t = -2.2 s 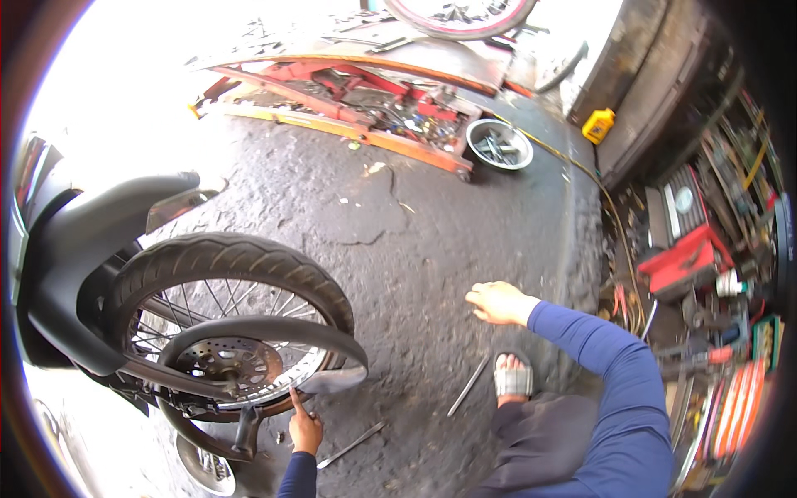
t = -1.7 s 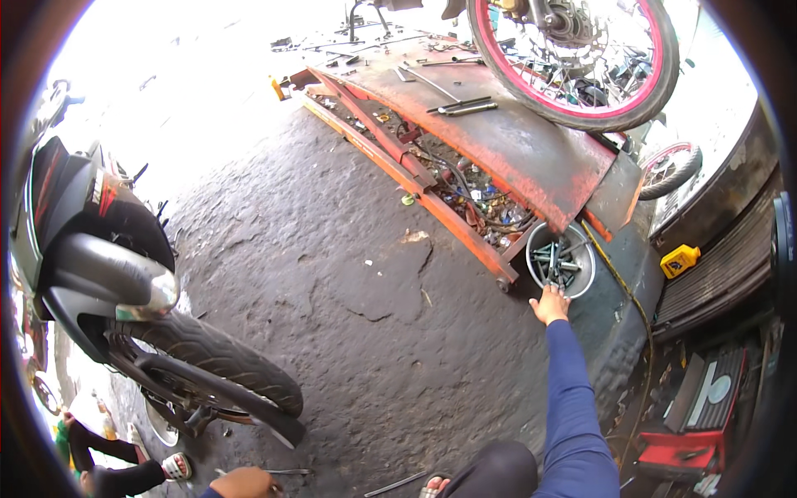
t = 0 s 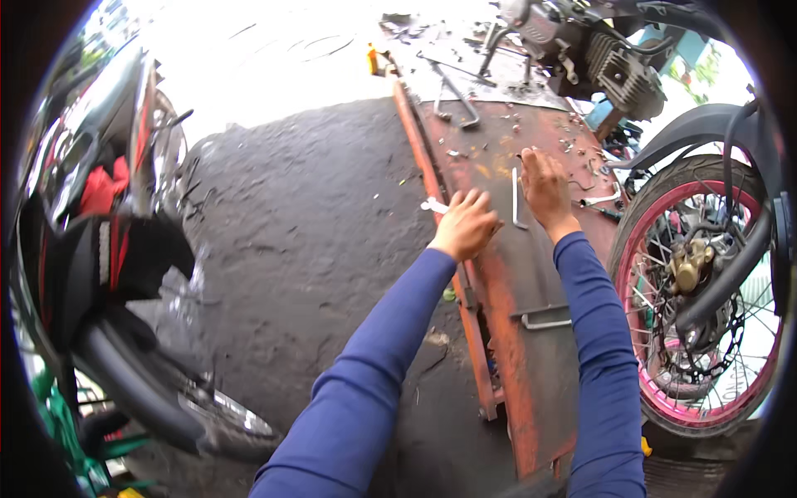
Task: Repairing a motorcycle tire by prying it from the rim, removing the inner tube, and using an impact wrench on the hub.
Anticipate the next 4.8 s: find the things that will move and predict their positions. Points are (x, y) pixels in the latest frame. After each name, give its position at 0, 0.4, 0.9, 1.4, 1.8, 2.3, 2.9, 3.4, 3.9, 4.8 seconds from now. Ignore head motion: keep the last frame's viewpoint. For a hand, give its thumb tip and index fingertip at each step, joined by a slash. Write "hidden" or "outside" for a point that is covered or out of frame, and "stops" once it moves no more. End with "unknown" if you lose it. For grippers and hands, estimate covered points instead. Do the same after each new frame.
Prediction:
motorcycle front wheel with black tire and chrome spoked rim: (205, 417) (205, 417) (205, 417) (200, 414) (194, 431) (190, 436) (178, 408) (175, 406) stops
black rubber inner tube: (222, 391) (222, 391) (226, 380) (253, 385) (244, 404) (170, 469) (179, 431) stops
small silver combination wrench: (448, 212) (354, 312) (281, 389) (242, 429) (256, 443) hidden hidden hidden hidden (212, 452)
dark metal pliers: (528, 168) outside (328, 447) (267, 472) (262, 494) (270, 474) (251, 483) (252, 471) (251, 477) (252, 479)
left hand: (496, 229)/(484, 230) outside (280, 442)/(281, 441) (263, 435)/(258, 414) (281, 457)/(271, 443) (226, 482)/(222, 459) (209, 449)/(216, 437) (207, 447)/(214, 437) (211, 449)/(218, 441) (214, 454)/(220, 448)
right hand: (535, 157)/(533, 147) outside (303, 454)/(316, 419) (250, 468)/(264, 454) (246, 486)/(260, 474) (261, 477)/(267, 473) (255, 488)/(250, 477) (263, 482)/(265, 475) (263, 490)/(264, 486) (270, 495)/(268, 484)

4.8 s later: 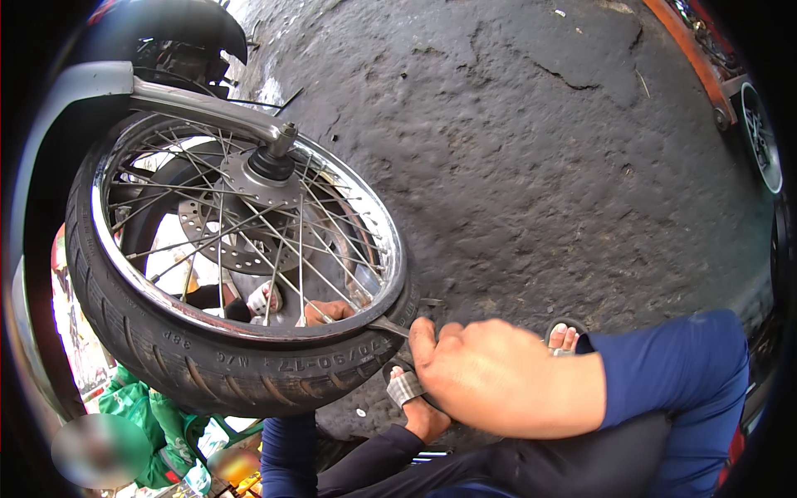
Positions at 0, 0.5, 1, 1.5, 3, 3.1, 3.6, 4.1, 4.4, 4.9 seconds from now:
motorcycle front wheel with black tire and chrome spoked rim: (245, 249) (238, 258) (243, 258) (239, 258) (361, 91) (364, 93) (371, 95) stops
small silver combination wrench: (324, 315) (327, 325) (321, 319) (324, 323) (402, 274) (400, 253) (393, 237) (417, 251) (397, 271) (396, 238)
dark metal pliers: (401, 331) (404, 326) (421, 304) (412, 310) hidden hidden hidden hidden hidden hidden
left hand: (326, 314)/(342, 303) (323, 334)/(335, 325) (340, 337)/(350, 330) (354, 334)/(351, 325) (405, 280)/(408, 271) (404, 267)/(406, 253) (402, 245)/(403, 234) (418, 261)/(420, 244) (411, 297)/(416, 282) (395, 250)/(398, 243)
right hand: (452, 367)/(445, 333) (465, 351)/(463, 321) (469, 322)/(443, 294) (455, 331)/(427, 298) (569, 207)/(548, 178) (594, 205)/(574, 175) (603, 187)/(588, 158) (629, 190)/(616, 160) (665, 214)/(657, 183) (626, 163)/(616, 136)

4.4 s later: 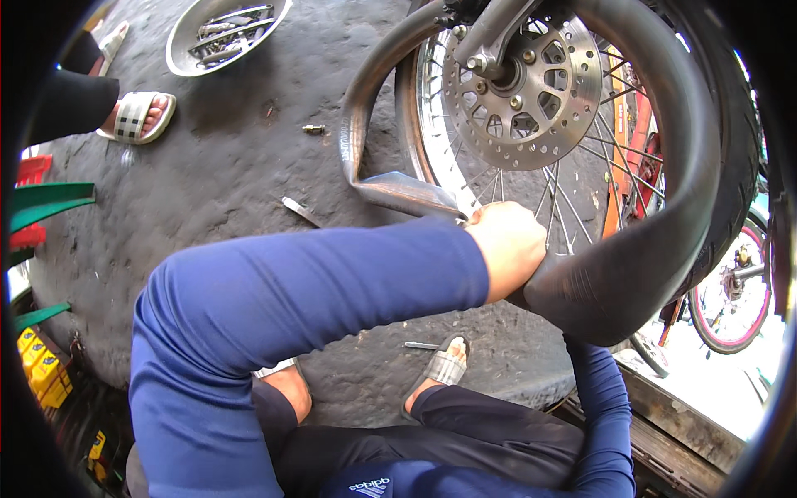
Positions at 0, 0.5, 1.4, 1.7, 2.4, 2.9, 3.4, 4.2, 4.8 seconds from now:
small silver combination wrench: (492, 233) (486, 204) (484, 220) (488, 216) (494, 208) (490, 208) (502, 239) (499, 235) (380, 305)
left hand: (508, 262)/(510, 253) (471, 210)/(474, 207) (461, 220)/(478, 211) (465, 223)/(486, 213) (469, 207)/(497, 198) (465, 213)/(491, 199) (485, 259)/(487, 251) (488, 249)/(499, 238) (511, 228)/(529, 215)
right hand: (561, 302)/(565, 285) (557, 266)/(562, 251) (544, 266)/(545, 267) (553, 266)/(547, 267) (545, 269)/(544, 268) (544, 284)/(540, 279) (540, 285)/(532, 279) (535, 275)/(530, 266) (545, 268)/(540, 251)

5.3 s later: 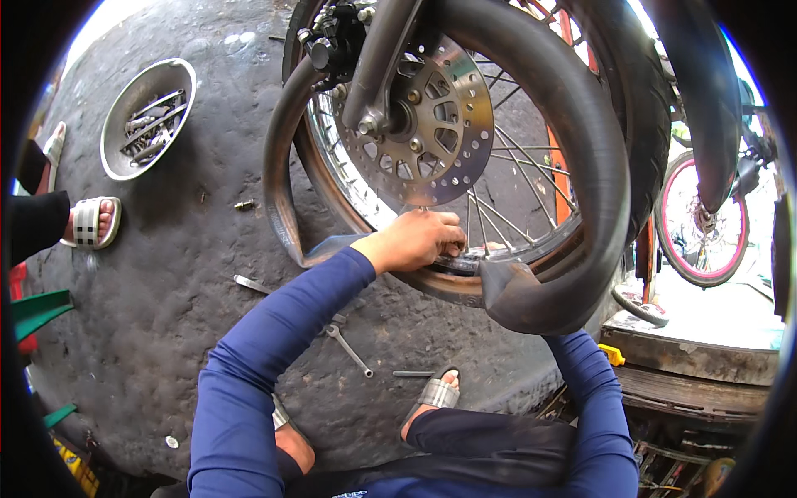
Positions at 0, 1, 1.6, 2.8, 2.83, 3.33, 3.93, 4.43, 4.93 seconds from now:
motorcycle front wheel with black tire and chrome spoked rim: (461, 131) (323, 108) (314, 102) (295, 131) stops
small silver combination wrench: (350, 351) (350, 351) (353, 352) (353, 259) (346, 258) (338, 286) (330, 270) (322, 251) (320, 275)
dark metal pliers: hidden (373, 324) (330, 333) (330, 338) (329, 339) (328, 328) (330, 329) (327, 330) (329, 335)
left hand: (448, 247)/(461, 243) (352, 332)/(321, 305) (329, 320)/(346, 341) (316, 324)/(339, 325) (315, 325)/(339, 325) (314, 316)/(336, 322) stops
right hand: (494, 267)/(482, 251) (368, 318)/(374, 333) (358, 347)/(341, 345) (353, 273)/(347, 270) (357, 270)/(352, 268) (364, 327)/(374, 325) (369, 294)/(346, 260) (341, 258)/(331, 246) (338, 300)/(341, 290)

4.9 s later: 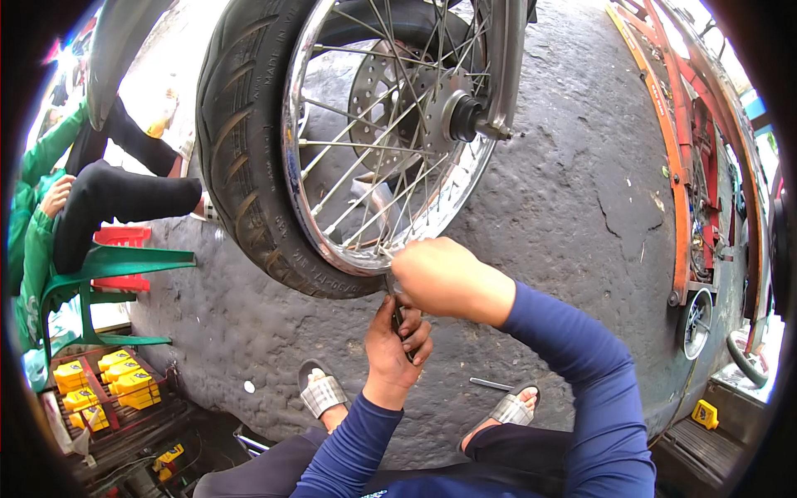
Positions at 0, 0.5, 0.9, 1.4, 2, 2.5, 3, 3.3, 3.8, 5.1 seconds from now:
small silver combination wrench: (398, 260) (405, 260) (412, 246) (412, 247) (411, 252) (400, 257) (408, 250) (400, 260) (402, 259) hidden
right hand: (411, 284)/(417, 276) (416, 285)/(422, 272) (426, 260)/(428, 255) (429, 259)/(427, 253) (428, 269)/(429, 263) (416, 283)/(422, 277) (427, 266)/(425, 252) (408, 279)/(414, 269) (408, 280)/(415, 268) (394, 254)/(383, 242)

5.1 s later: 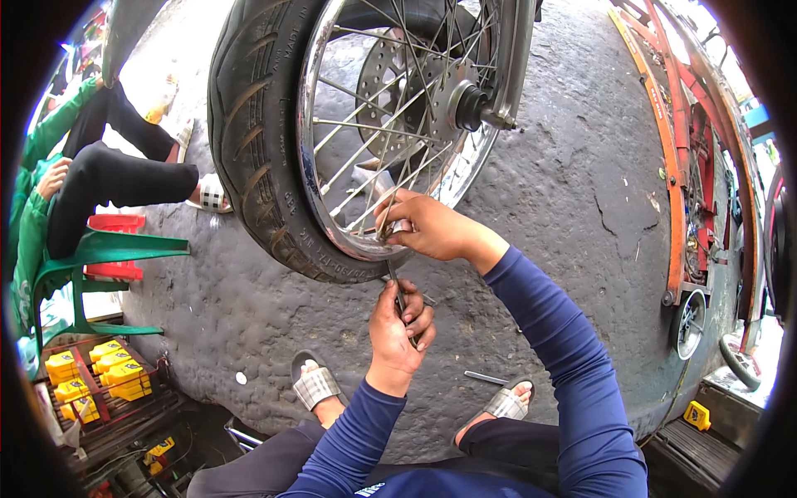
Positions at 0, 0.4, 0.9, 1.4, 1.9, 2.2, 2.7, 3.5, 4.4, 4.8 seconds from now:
right hand: (393, 244)/(382, 232) (393, 244)/(382, 231) (394, 245)/(383, 231) (394, 243)/(382, 229) (394, 247)/(384, 231) (398, 242)/(386, 230) (399, 244)/(385, 227) (411, 228)/(385, 189) (408, 231)/(380, 187) (411, 225)/(386, 184)

